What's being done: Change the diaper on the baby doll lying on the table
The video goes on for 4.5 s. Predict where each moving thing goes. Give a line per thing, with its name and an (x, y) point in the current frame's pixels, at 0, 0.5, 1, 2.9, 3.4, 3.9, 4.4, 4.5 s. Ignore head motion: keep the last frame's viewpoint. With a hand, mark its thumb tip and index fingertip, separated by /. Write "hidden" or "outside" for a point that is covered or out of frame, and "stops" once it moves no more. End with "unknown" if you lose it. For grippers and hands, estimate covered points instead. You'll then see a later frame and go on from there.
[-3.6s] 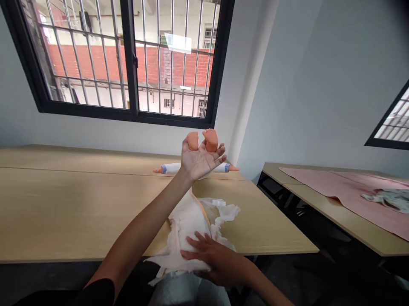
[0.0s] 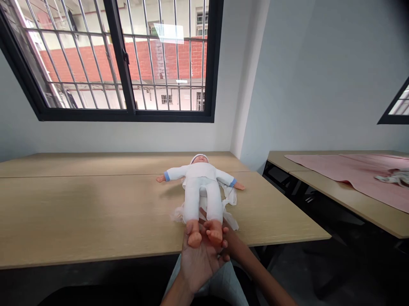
white printed diaper: hidden (204, 211) (204, 211) (205, 211) (206, 207) (210, 202) (205, 179) (204, 177)
left hand: (194, 222)/(212, 227) (191, 233)/(218, 237) (221, 293)/(233, 283) unknown

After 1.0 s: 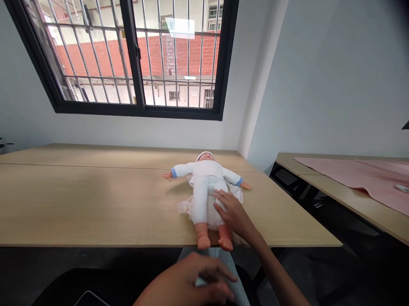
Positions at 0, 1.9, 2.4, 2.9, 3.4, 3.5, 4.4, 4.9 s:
white printed diaper: (211, 208) (210, 208) (212, 203) (217, 199) (212, 176) (211, 174) (207, 182) (209, 182)
right hand: (215, 205)/(211, 196) (233, 215)/(221, 214) (230, 207)/(222, 201) (232, 201)/(227, 195) (225, 169)/(222, 168) (222, 167)/(220, 168) (222, 175)/(222, 180) (223, 175)/(224, 180)

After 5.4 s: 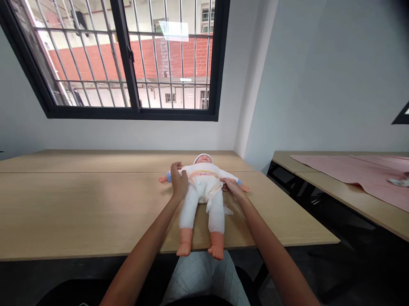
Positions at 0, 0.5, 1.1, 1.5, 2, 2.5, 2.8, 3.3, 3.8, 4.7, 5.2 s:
left hand: (184, 172)/(184, 166) (224, 184)/(224, 188) (221, 187)/(223, 187) (225, 197)/(224, 200) (228, 198)/(225, 193) stops
right hand: (220, 177)/(221, 181) (229, 208)/(227, 204) (225, 187)/(225, 189) (227, 181)/(225, 181) (229, 187)/(228, 182) (224, 197)/(223, 188) (225, 198)/(222, 189) (223, 200)/(221, 187) (222, 200)/(221, 188) (231, 190)/(229, 181) (230, 191)/(227, 180)

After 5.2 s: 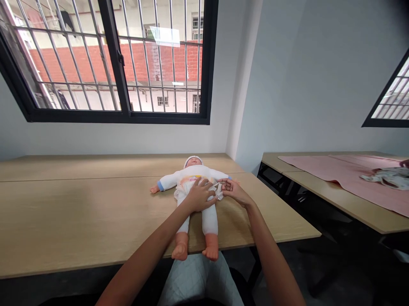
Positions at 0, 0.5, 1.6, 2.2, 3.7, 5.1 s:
left hand: (217, 198)/(216, 196) (216, 191)/(214, 193) (220, 192)/(216, 195) (226, 203)/(216, 199) (221, 195)/(216, 188) unknown
right hand: (221, 194)/(218, 183) (223, 192)/(219, 182) (224, 186)/(225, 178) (219, 177)/(223, 173) (219, 169)/(218, 172) (219, 172)/(218, 175)

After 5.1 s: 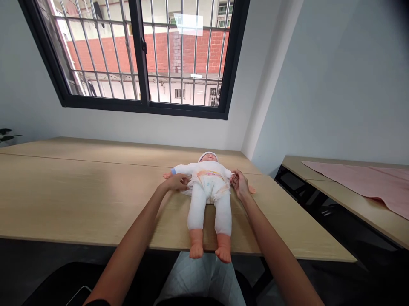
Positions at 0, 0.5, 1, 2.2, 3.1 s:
right hand: (235, 170)/(233, 173) (235, 170)/(233, 173) (234, 170)/(232, 173) (232, 170)/(231, 174) (192, 190)/(194, 179)

